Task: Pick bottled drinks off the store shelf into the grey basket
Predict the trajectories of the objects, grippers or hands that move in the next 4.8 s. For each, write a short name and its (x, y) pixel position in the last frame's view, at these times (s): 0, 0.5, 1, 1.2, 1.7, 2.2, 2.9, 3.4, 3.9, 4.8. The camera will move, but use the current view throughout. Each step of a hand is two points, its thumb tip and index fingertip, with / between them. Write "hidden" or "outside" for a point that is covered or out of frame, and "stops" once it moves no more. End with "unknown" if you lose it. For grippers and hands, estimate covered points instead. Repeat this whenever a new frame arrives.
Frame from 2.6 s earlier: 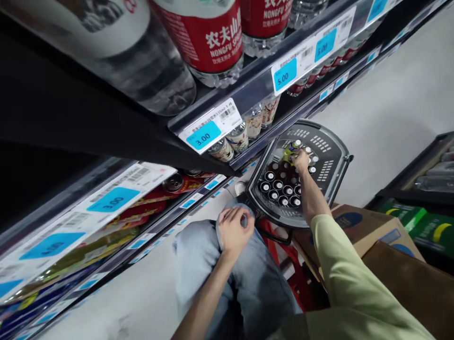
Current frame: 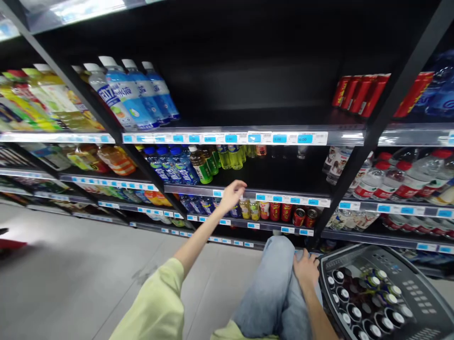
yellow drink bottle with blue label and white cap: (225, 157) (229, 158) (233, 158) (233, 156) (258, 186) (309, 254) (325, 246) (319, 247) stops
right hand: (297, 253)/(306, 250) (296, 252)/(303, 249) (298, 251)/(305, 249) (296, 252)/(304, 248) (297, 258)/(302, 249) (291, 263)/(305, 252) (308, 254)/(321, 257) (308, 256)/(313, 260) stops

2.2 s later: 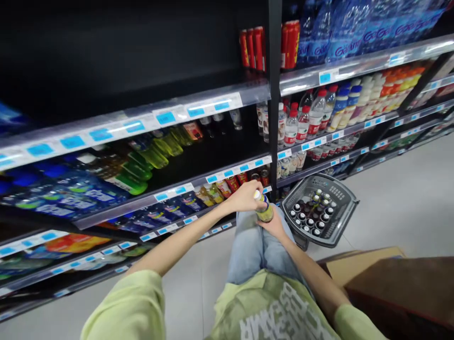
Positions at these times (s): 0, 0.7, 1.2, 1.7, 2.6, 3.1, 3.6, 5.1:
yellow drink bottle with blue label and white cap: (263, 207) (276, 195) (272, 198) (272, 197) (272, 197) (272, 196) (269, 194) (288, 198)
left hand: (265, 206)/(260, 197) (278, 183)/(277, 185) (271, 180)/(269, 181) (273, 181)/(270, 182) (270, 178)/(267, 182) (272, 181)/(270, 182) (276, 187)/(269, 179) (291, 210)/(287, 196)
right hand: (257, 221)/(266, 208) (269, 208)/(278, 205) (269, 209)/(274, 210) (270, 209)/(274, 210) (271, 208)/(275, 211) (270, 208)/(275, 210) (269, 210)/(273, 201) (288, 192)/(298, 195)

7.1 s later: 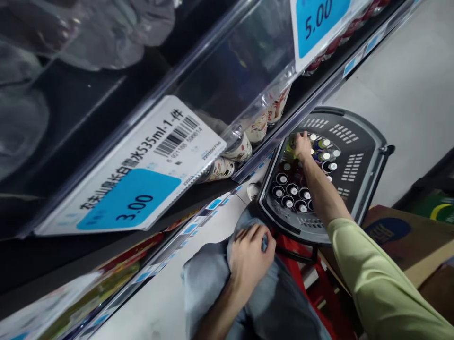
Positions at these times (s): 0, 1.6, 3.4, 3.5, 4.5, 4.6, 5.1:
yellow drink bottle with blue label and white cap: (293, 147) (305, 201) stops
yellow drink bottle with blue label and white cap: hidden hidden hidden hidden hidden outside (204, 268)
left hand: (263, 235)/(268, 242) (253, 285)/(264, 266) unknown

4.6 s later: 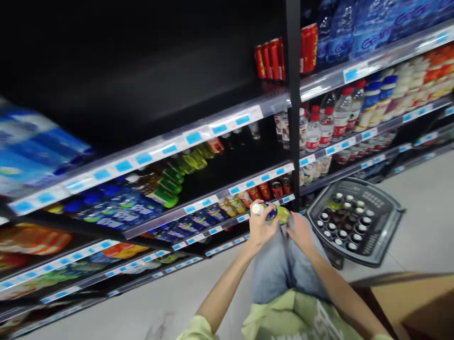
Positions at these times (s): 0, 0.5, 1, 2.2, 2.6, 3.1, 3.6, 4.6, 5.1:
yellow drink bottle with blue label and white cap: (272, 212) (280, 210) (284, 208) (285, 210) (284, 210) (284, 210) (283, 209) (284, 209) (290, 209)
left hand: (278, 219)/(275, 209) (283, 211)/(276, 198) (272, 200)/(274, 196) (261, 198)/(271, 196) (263, 198)/(270, 196) (265, 198)/(270, 196) (268, 196)/(271, 198) (269, 197)/(273, 196) (292, 210)/(286, 197)
right hand: (289, 227)/(290, 214) (288, 224)/(292, 216) (291, 219)/(296, 212) (294, 217)/(297, 218) (294, 217)/(297, 218) (293, 217)/(296, 218) (288, 223)/(293, 211) (291, 219)/(295, 212) (300, 217)/(298, 213)

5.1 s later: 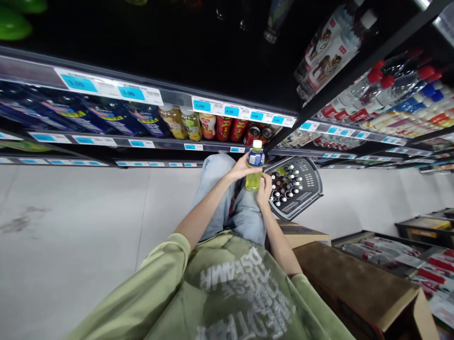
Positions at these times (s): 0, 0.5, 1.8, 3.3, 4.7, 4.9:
yellow drink bottle with blue label and white cap: (255, 166) (274, 177) (291, 171) hidden (291, 182) hidden
left hand: (261, 170)/(258, 153) (265, 189)/(272, 170) (262, 183)/(261, 181) (262, 181)/(263, 181) (254, 188)/(261, 184) (250, 199)/(255, 187)
right hand: (261, 178)/(259, 173) (281, 168)/(281, 171) (296, 168)/(295, 171) unknown

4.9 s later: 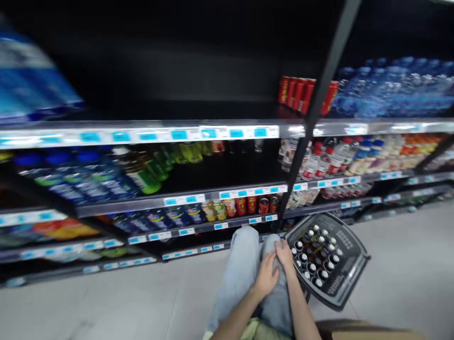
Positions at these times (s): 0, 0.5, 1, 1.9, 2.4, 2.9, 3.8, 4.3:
yellow drink bottle with blue label and white cap: hidden hidden (178, 155) (191, 153) (194, 155) (198, 157) (256, 227) (262, 240)
left hand: (277, 268)/(280, 253) (269, 269)/(273, 266) (255, 256)/(258, 255) (197, 148)/(193, 140) unknown
right hand: (275, 242)/(275, 241) (267, 242)/(276, 234) (270, 241)/(276, 236) (269, 240)/(274, 237) (269, 239)/(273, 236) (269, 239)/(274, 237) (264, 248)/(268, 234) (264, 256)/(264, 251)

